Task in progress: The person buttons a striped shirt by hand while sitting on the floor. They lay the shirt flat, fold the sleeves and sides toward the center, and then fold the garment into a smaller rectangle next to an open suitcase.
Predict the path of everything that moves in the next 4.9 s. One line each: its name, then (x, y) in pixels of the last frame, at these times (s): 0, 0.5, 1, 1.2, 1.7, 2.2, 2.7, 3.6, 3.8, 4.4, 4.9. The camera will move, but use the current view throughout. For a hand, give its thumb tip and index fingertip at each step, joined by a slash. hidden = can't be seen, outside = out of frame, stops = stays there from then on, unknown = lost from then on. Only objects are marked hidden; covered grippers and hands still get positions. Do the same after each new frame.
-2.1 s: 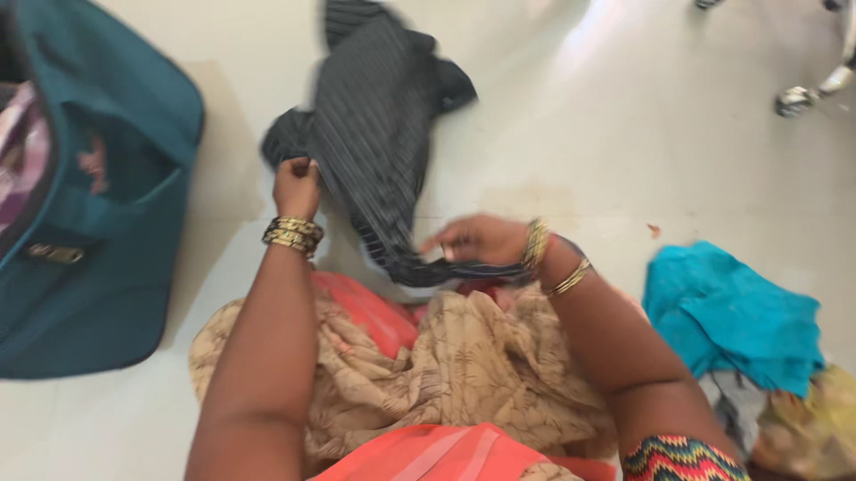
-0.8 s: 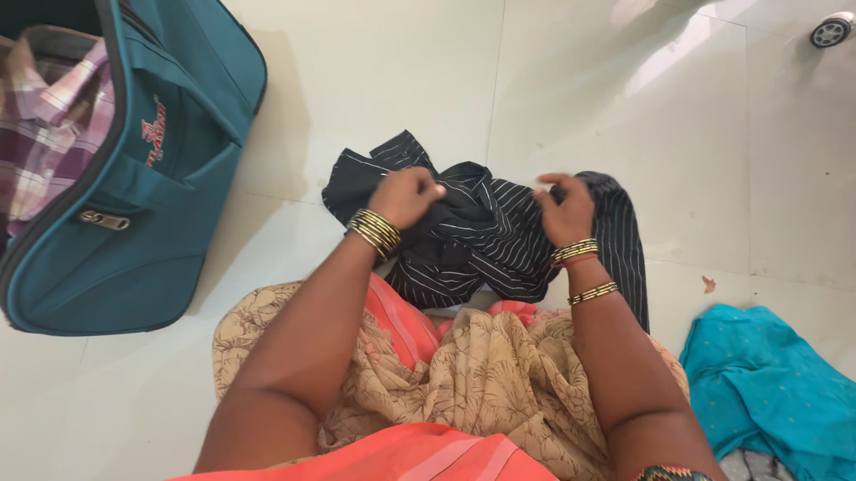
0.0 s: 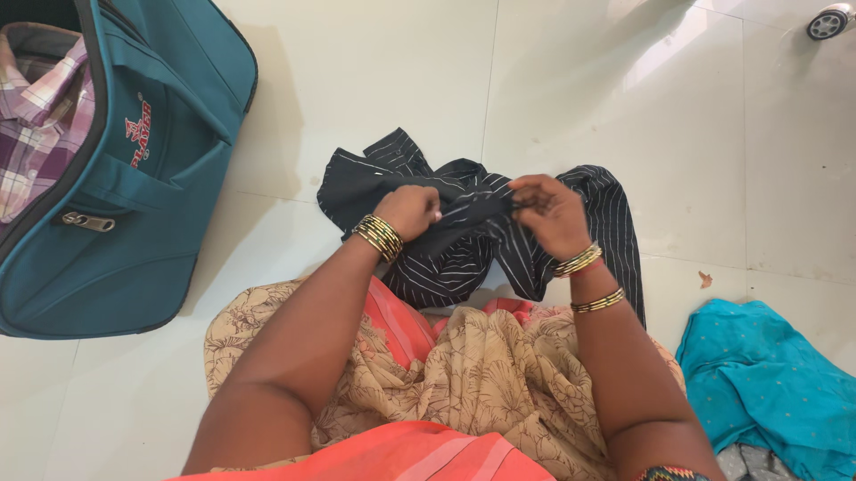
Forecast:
black striped shirt: (468, 227) (475, 218) (488, 239) (499, 229) (510, 248) (499, 244) (488, 241) (523, 187) (547, 175) (467, 206) (466, 204)
left hand: (440, 215)/(433, 211) (431, 160)/(427, 168) (468, 191)/(458, 195) (457, 224)/(449, 206) (447, 300)/(444, 284) (438, 208)/(416, 180) (437, 210)/(429, 199) (432, 140)/(439, 124) (410, 118)/(418, 83) (436, 243)/(431, 222) (430, 194)/(405, 169)
right hand: (520, 215)/(513, 185) (580, 197)/(598, 161) (558, 187)/(547, 189) (637, 172)/(618, 164) (761, 205)/(801, 220) outside/(625, 449) (507, 174)/(505, 140) (704, 136)/(699, 136) (761, 143)/(775, 140) (493, 269)/(492, 246) (491, 211)/(501, 201)

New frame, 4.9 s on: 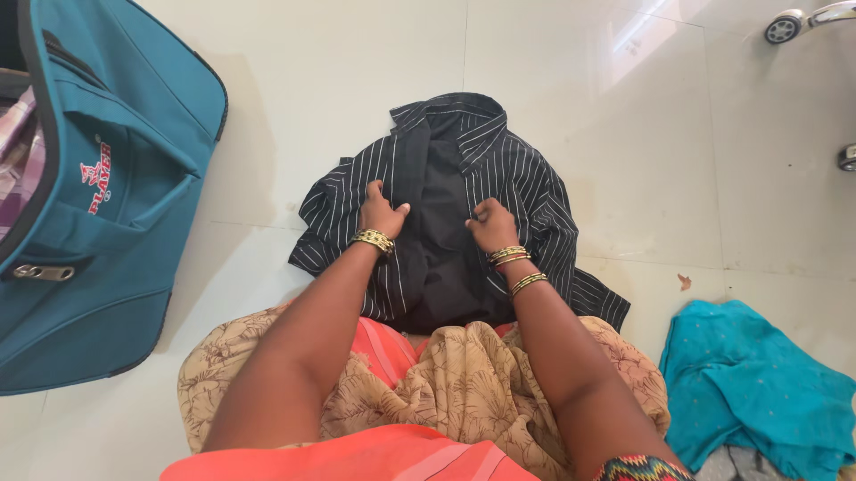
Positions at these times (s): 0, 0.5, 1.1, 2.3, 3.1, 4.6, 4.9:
black striped shirt: (444, 216) (441, 222) (444, 228) (441, 224) (442, 257) (431, 246) (432, 246)
left hand: (407, 208)/(381, 184) (393, 182)/(382, 188) (448, 263)/(443, 254) (452, 246)/(448, 242) (447, 256)/(448, 252) (452, 227)/(456, 221) (459, 228)/(455, 226)
right hand: (469, 222)/(478, 212) (482, 220)/(483, 212) (458, 246)/(453, 239) (460, 238)/(455, 231) (478, 247)/(481, 246) (465, 231)/(464, 231) (460, 235)/(464, 236)

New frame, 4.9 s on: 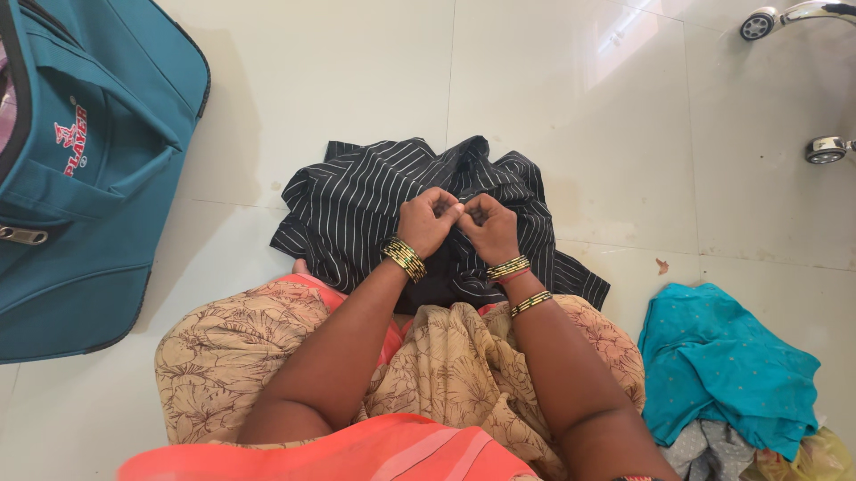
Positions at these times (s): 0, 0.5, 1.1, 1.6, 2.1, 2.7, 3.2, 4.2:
left hand: (459, 206)/(455, 204) (446, 203)/(443, 189) (455, 201)/(449, 184) (482, 233)/(469, 222) (458, 211)/(448, 214) (457, 208)/(455, 210) stops
right hand: (459, 213)/(464, 214) (450, 215)/(456, 215) (452, 215)/(465, 202) (497, 191)/(503, 183) (465, 210)/(480, 189) (471, 207)/(484, 188) (469, 210)/(484, 186) (468, 214)/(484, 189)

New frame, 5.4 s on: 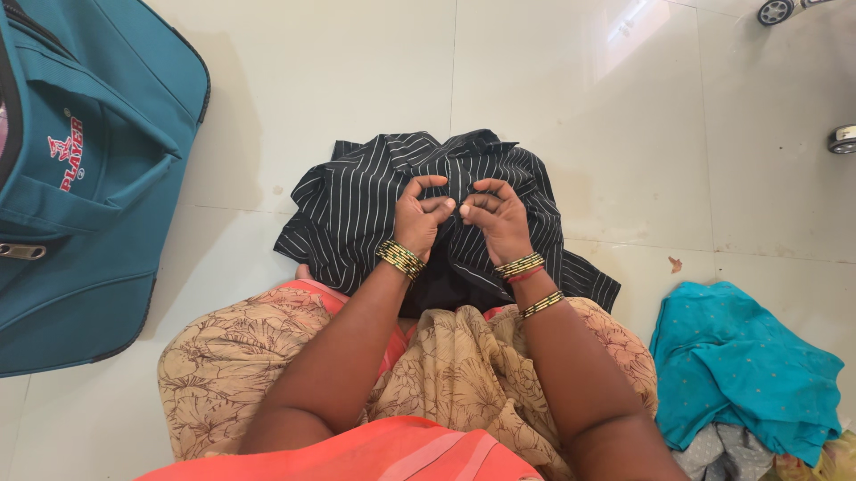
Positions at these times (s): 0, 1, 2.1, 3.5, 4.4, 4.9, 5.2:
left hand: (453, 202)/(443, 182) (457, 205)/(445, 203) (468, 211)/(465, 204) (460, 202)/(460, 198) (461, 196)/(457, 198) (452, 197)/(447, 199) (453, 198)/(447, 199)
right hand: (467, 207)/(478, 185) (488, 189)/(510, 165) (472, 206)/(482, 181) (476, 201)/(491, 176) (465, 205)/(479, 177) stops

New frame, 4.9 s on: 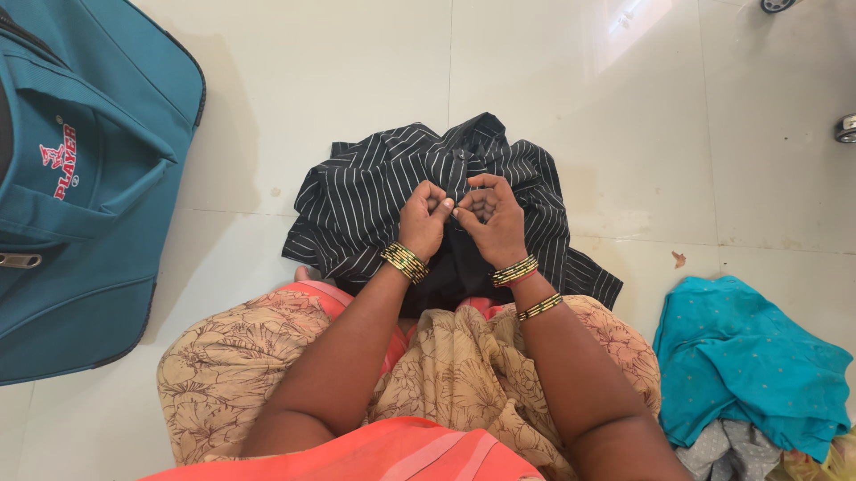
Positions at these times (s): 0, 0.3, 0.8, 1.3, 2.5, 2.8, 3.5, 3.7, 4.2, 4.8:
left hand: (451, 201)/(446, 203) (451, 201)/(446, 202) (465, 208)/(460, 204) (470, 220)/(460, 215) (460, 205)/(454, 192) (464, 207)/(460, 199) stops
right hand: (458, 210)/(471, 182) (463, 209)/(475, 179) (473, 202)/(483, 179) (500, 183)/(513, 166) (479, 205)/(493, 176) (473, 207)/(488, 181) (473, 204)/(498, 171) (473, 204)/(495, 173) (475, 205)/(495, 174) (483, 199)/(496, 175)

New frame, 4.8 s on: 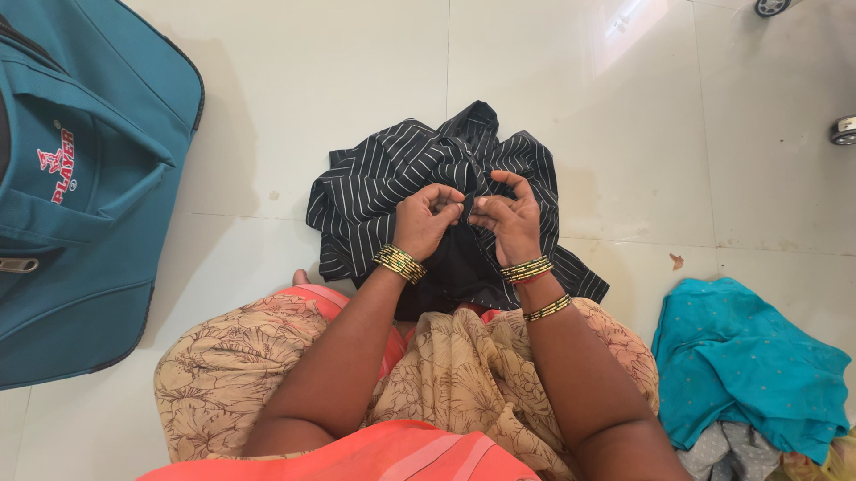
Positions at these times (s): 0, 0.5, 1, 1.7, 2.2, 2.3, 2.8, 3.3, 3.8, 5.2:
black striped shirt: (445, 206) (446, 206) (445, 204) (445, 204) (448, 202) (456, 200) (501, 177) (485, 192) stops
left hand: (460, 206)/(462, 200) (465, 205)/(462, 205) (459, 204)/(446, 187) (451, 202)/(439, 183) (473, 227)/(464, 207) (465, 239)/(456, 221) (471, 217)/(449, 216) (478, 214)/(465, 215) (456, 197)/(442, 203) (466, 197)/(474, 188)
right hand: (482, 201)/(496, 176) (469, 208)/(491, 175) (458, 211)/(476, 179) (467, 205)/(477, 181) (500, 187)/(517, 164) (537, 174)/(560, 156) (573, 164)/(593, 149) (528, 176)/(540, 147) (495, 214)/(507, 190) (493, 201)/(511, 163)

